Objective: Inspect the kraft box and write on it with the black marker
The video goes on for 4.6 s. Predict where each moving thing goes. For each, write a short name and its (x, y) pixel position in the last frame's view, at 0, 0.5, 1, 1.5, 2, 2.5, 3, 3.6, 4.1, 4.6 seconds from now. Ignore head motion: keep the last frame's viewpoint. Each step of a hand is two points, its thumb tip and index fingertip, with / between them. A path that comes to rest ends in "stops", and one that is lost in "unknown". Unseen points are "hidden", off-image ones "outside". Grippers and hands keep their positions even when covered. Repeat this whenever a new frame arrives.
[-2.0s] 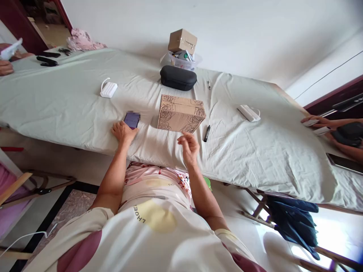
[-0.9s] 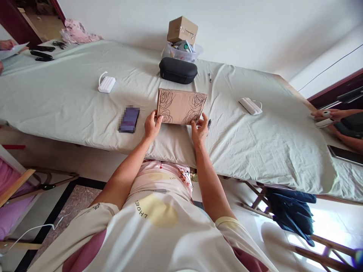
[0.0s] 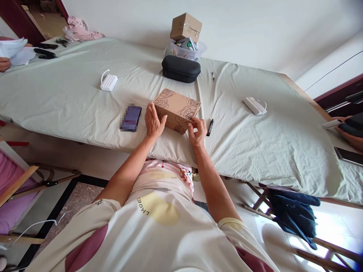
kraft cardboard box with black floral print: (177, 110) (176, 106) (178, 105) (179, 104) (180, 105) (180, 101) (175, 105) (175, 102) (177, 102) (180, 110)
left hand: (167, 114)/(155, 103) (177, 123)/(175, 113) (168, 117)/(169, 109) (166, 124)/(164, 112) (171, 125)/(162, 114) (168, 121)/(162, 110) (167, 120)/(156, 108) (176, 119)/(171, 107) (176, 118)/(175, 113) (168, 119)/(170, 118)
right hand: (189, 122)/(189, 118) (180, 124)/(180, 115) (192, 120)/(192, 116) (188, 127)/(187, 127) (176, 128)/(187, 126) (182, 126)/(187, 127) (180, 127)/(181, 129) (175, 130)/(172, 129) (171, 129)/(172, 117) (189, 121)/(191, 111)

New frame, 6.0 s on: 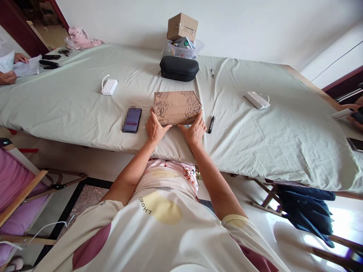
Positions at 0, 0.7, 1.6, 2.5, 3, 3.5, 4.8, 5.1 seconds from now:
kraft cardboard box with black floral print: (177, 108) (176, 107) (179, 106) (177, 103) (177, 101) (177, 105) stops
left hand: (169, 125)/(150, 108) (170, 123)/(150, 107) (161, 102)/(155, 99) (156, 116)/(156, 114) (156, 112)/(155, 107) (166, 119)/(170, 108) (156, 118)/(155, 113) (157, 120)/(154, 113)
right hand: (179, 123)/(200, 111) (180, 122)/(199, 109) (204, 106)/(200, 102) (191, 120)/(193, 112) (196, 113)/(199, 107) (185, 117)/(184, 109) (190, 119)/(191, 116) (188, 124)/(190, 118)

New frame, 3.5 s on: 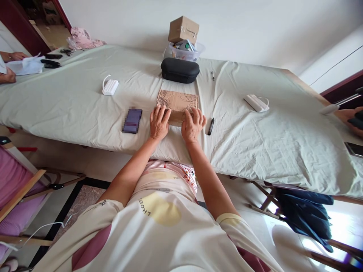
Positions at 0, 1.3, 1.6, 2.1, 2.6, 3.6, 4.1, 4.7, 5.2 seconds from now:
kraft cardboard box with black floral print: (177, 107) (177, 107) (177, 107) (177, 107) (177, 107) (179, 105) (178, 105) (170, 104) (170, 102)
left hand: (167, 120)/(170, 110) (157, 119)/(155, 114) (157, 121)/(154, 114) (171, 123)/(152, 106) (172, 122)/(151, 106) (159, 108)/(155, 109) (157, 117)/(155, 116) (170, 117)/(156, 105) (177, 123)/(170, 108)
right hand: (185, 119)/(184, 111) (190, 120)/(191, 118) (188, 126)/(190, 120) (179, 121)/(198, 111) (179, 120)/(198, 111) (199, 115)/(198, 114) (192, 123)/(192, 120) (177, 127)/(178, 126) (176, 121)/(179, 111)

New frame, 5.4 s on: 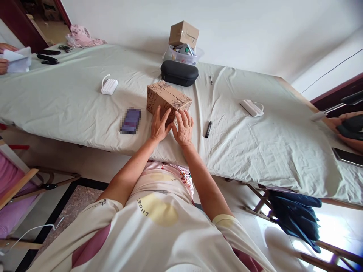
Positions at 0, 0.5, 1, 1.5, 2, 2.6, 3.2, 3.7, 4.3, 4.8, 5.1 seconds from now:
kraft cardboard box with black floral print: (169, 103) (168, 103) (179, 108) (177, 109) (177, 106) (176, 107) (175, 104) (176, 103) (177, 103) (172, 101) (176, 104)
left hand: (173, 123)/(169, 110) (176, 124)/(167, 109) (172, 123)/(166, 108) (173, 116)/(167, 102) (174, 116)/(175, 107) (174, 118)/(174, 107) (167, 124)/(163, 110) (167, 122)/(165, 111) (168, 120)/(162, 109) (160, 118)/(161, 109) (163, 120)/(166, 112)
right hand: (171, 123)/(173, 112) (191, 107)/(197, 101) (192, 117)/(190, 113) (193, 117)/(189, 114) (171, 123)/(172, 113) (184, 121)/(187, 108) (178, 125)/(187, 115) (174, 127)/(186, 117) (176, 125)/(183, 114) (177, 127)/(174, 124) (199, 122)/(201, 114)

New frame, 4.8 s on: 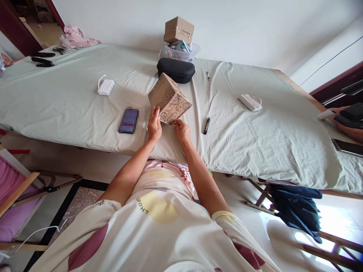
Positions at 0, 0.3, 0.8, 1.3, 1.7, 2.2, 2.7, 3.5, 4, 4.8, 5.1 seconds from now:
kraft cardboard box with black floral print: (170, 99) (173, 102) (175, 108) (176, 107) (176, 107) (176, 107) (173, 103) (178, 104) (177, 103) (176, 103) (172, 102)
left hand: (158, 117)/(159, 107) (161, 118)/(164, 111) (161, 118)/(164, 111) (163, 118)/(167, 112) (163, 119)/(168, 112) (162, 117)/(162, 114) (161, 117)/(161, 111) (173, 114)/(178, 106) (176, 116)/(182, 108) (173, 120)/(175, 108) (171, 119)/(171, 107)
right hand: (176, 125)/(173, 122) (197, 119)/(199, 111) (195, 115)/(189, 119) (166, 124)/(165, 114) (189, 118)/(188, 111) (188, 118)/(188, 110) (187, 117)/(189, 111) (191, 118)/(191, 110) (181, 117)/(182, 110) (188, 117)/(186, 117) (184, 117)/(182, 121)

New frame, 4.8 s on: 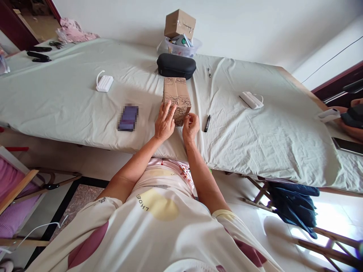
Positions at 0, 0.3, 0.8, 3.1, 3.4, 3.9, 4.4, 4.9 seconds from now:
kraft cardboard box with black floral print: (176, 100) (173, 99) (168, 98) (175, 104) stops
left hand: (173, 118)/(175, 106) (171, 117)/(171, 105) (159, 115)/(151, 106) (162, 114)/(153, 102) (156, 112)/(152, 103) (145, 102)/(152, 104) (158, 113)/(155, 112) (156, 117)/(153, 112)
right hand: (188, 114)/(186, 115) (184, 115)/(182, 118) (182, 115)/(183, 112) (175, 119)/(174, 119) (193, 115)/(191, 113) (194, 115)/(194, 113) (191, 116)/(191, 114) (186, 121)/(189, 117)

